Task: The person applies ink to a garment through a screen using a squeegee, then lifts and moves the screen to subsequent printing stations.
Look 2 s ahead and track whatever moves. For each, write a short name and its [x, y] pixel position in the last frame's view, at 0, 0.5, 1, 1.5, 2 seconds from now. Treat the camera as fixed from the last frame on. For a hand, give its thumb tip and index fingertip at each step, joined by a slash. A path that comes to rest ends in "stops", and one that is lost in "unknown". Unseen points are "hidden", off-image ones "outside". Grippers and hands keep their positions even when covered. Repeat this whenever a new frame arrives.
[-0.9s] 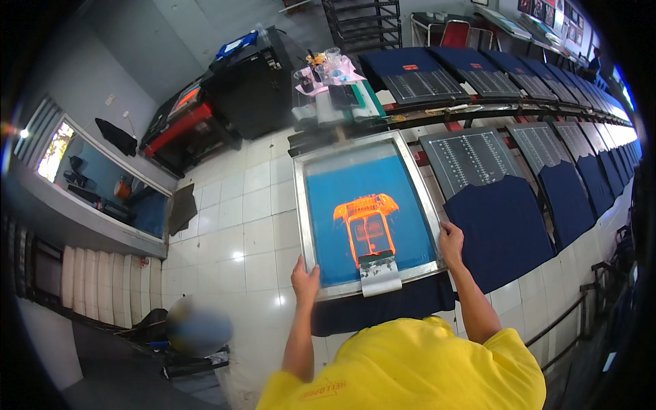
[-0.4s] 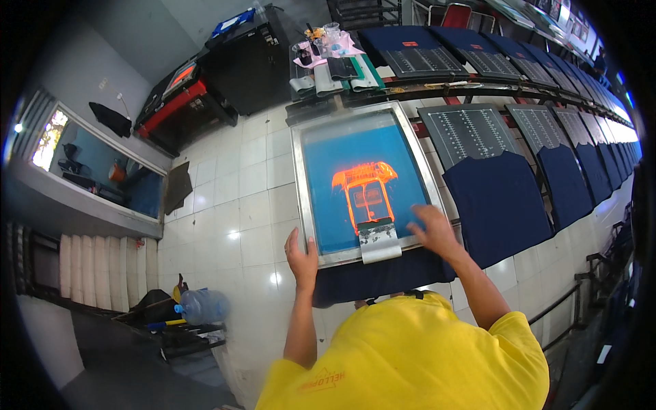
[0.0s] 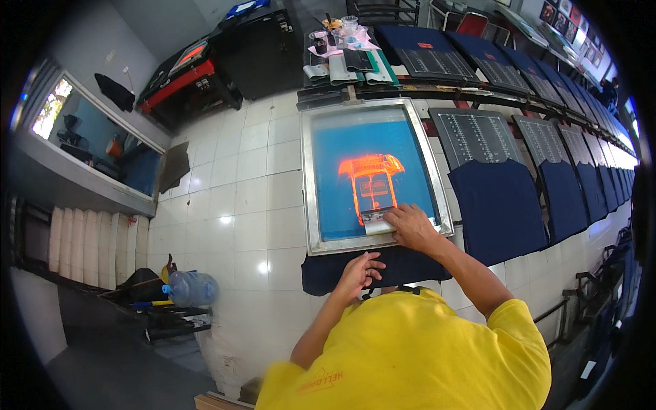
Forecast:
metal-handled squeegee: [380, 221] [379, 163] [374, 167] [381, 226] [381, 233]
right hand: [396, 236]/[388, 220] [388, 173]/[385, 161] [386, 172]/[380, 164] [395, 241]/[389, 224] [403, 236]/[406, 216]

